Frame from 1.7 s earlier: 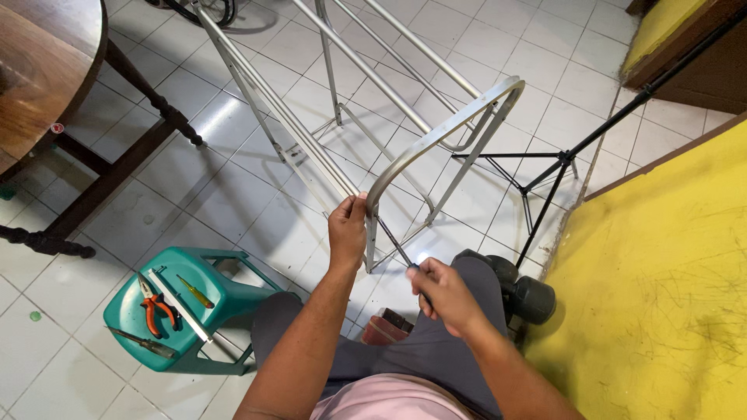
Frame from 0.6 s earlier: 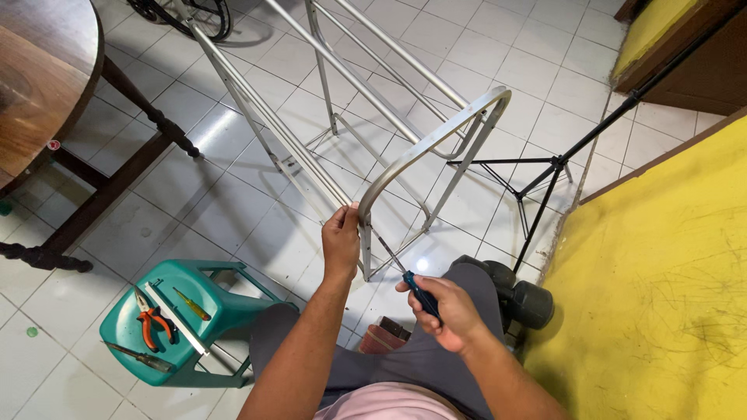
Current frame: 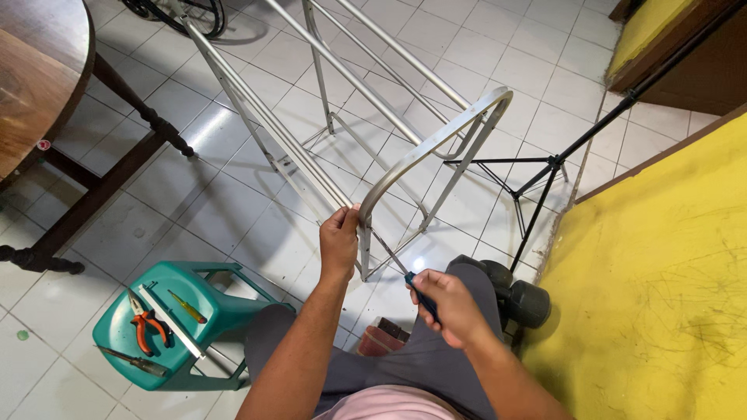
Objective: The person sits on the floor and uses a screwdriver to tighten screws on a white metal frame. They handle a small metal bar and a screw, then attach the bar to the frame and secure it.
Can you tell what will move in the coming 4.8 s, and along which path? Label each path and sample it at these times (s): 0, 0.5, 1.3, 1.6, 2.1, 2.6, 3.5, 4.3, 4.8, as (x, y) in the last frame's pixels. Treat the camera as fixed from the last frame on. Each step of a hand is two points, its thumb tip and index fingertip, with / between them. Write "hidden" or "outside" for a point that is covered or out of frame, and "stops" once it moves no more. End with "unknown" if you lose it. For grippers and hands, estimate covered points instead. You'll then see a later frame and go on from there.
blue-handled screwdriver: (407, 275) (405, 278) (409, 272) (406, 274) (404, 273) (405, 272) (405, 285) (398, 295) (383, 294)
white metal rack frame: (377, 136) (378, 139) (378, 138) (378, 137) (377, 138) (376, 137) (375, 138) (357, 145) (357, 145)
left hand: (357, 205)/(366, 221) (356, 207)/(365, 224) (355, 208)/(366, 222) (354, 207)/(364, 223) (354, 206)/(365, 222) (352, 206)/(363, 221) (351, 206)/(363, 220) (305, 247)/(320, 237) (350, 284)/(363, 277)
right hand: (414, 277)/(415, 291) (411, 284)/(406, 293) (413, 282)/(419, 276) (406, 283)/(409, 275) (408, 282)/(402, 290) (405, 282)/(407, 282) (410, 290)/(400, 296) (396, 301)/(396, 309) (370, 304)/(383, 310)

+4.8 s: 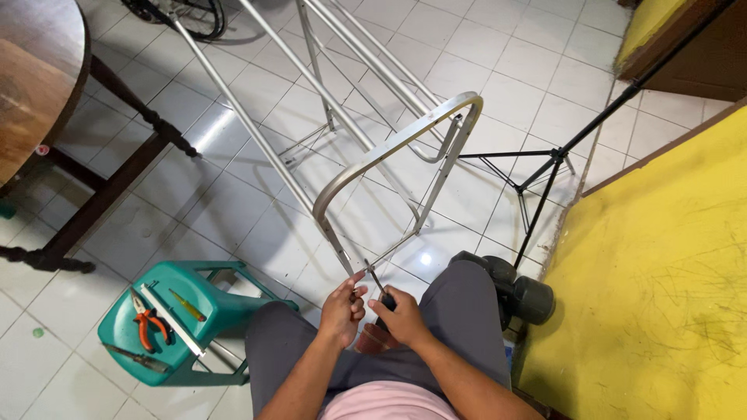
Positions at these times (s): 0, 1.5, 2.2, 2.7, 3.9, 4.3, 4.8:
blue-handled screwdriver: (383, 292) (391, 288) (378, 294) (388, 299) (401, 293) (425, 255) (432, 231)
small screw: hidden (372, 296) (332, 265) (335, 254) (354, 245) (377, 191) (377, 162)
left hand: (350, 282)/(363, 275) (370, 295)/(373, 298) (326, 266)/(334, 268) (327, 246)/(336, 251) (351, 238)/(362, 240) (379, 193)/(390, 192) (379, 167)/(392, 165)
right hand: (370, 303)/(383, 308) (373, 300)/(376, 300) (381, 306)/(385, 297) (394, 312)/(401, 305) (404, 305)/(412, 298) (428, 275)/(442, 265) (435, 251)/(448, 237)

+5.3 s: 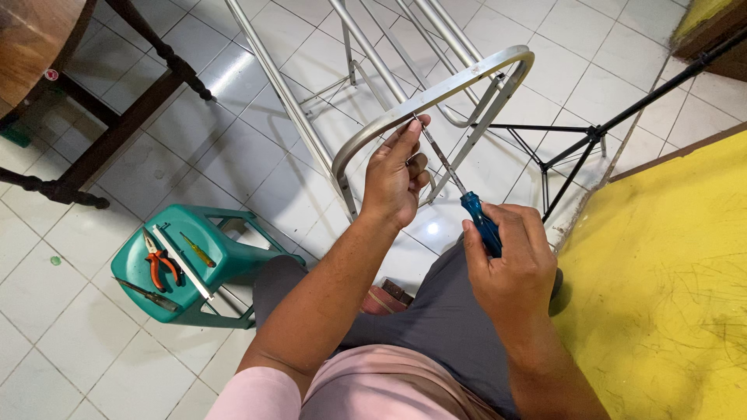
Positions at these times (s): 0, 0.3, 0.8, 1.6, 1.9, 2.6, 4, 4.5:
left hand: (416, 125)/(427, 126) (418, 153)/(432, 162) (403, 72)/(400, 108) (419, 91)/(412, 122) (419, 93)/(411, 126) stops
right hand: (467, 220)/(484, 206) (469, 216)/(486, 203) (472, 212)/(489, 198) (463, 213)/(491, 205) (469, 210)/(496, 204) (477, 206)/(480, 208) stops

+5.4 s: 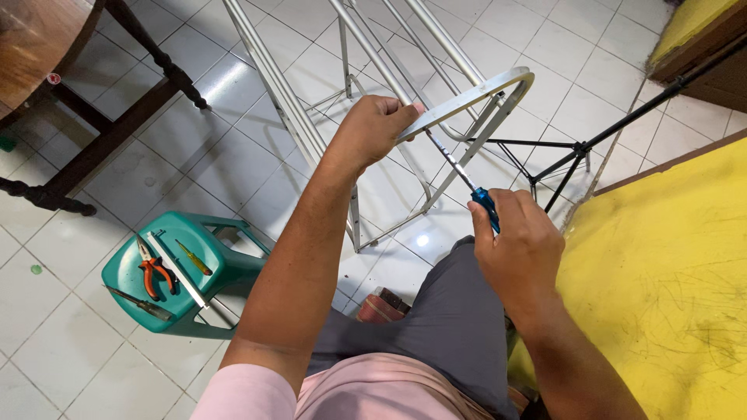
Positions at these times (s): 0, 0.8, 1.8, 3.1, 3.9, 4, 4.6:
right hand: (475, 205)/(491, 200) (474, 199)/(470, 209) (470, 197)/(467, 215) (464, 203)/(490, 202) (469, 191)/(457, 207) (468, 204)/(475, 200) (463, 199)/(484, 187)

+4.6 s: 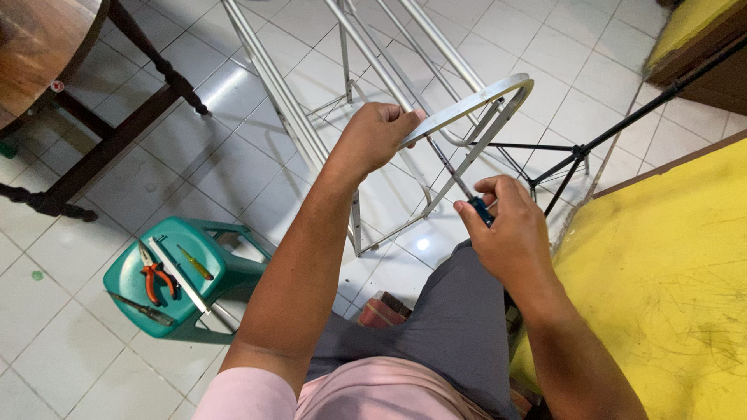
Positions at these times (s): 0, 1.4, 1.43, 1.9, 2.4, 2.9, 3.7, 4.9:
blue-handled screwdriver: (472, 198) (395, 249) (394, 249) (390, 249) (386, 257) (371, 254) (367, 263) (366, 267)
white metal rack frame: (389, 119) (381, 114) (380, 113) (368, 122) stops
left hand: (423, 111)/(410, 142) (378, 137)/(368, 118) (372, 137)/(362, 118) (281, 182)/(279, 164) (346, 269)/(346, 254) (344, 258)/(358, 255) (337, 251)/(339, 251) (319, 239)/(327, 244)
right hand: (460, 204)/(480, 191) (397, 242)/(391, 246) (396, 242)/(390, 247) (389, 247)/(387, 250) (382, 251)/(381, 253) (361, 272)/(367, 270) (362, 278)/(361, 271) (367, 274)/(377, 269)

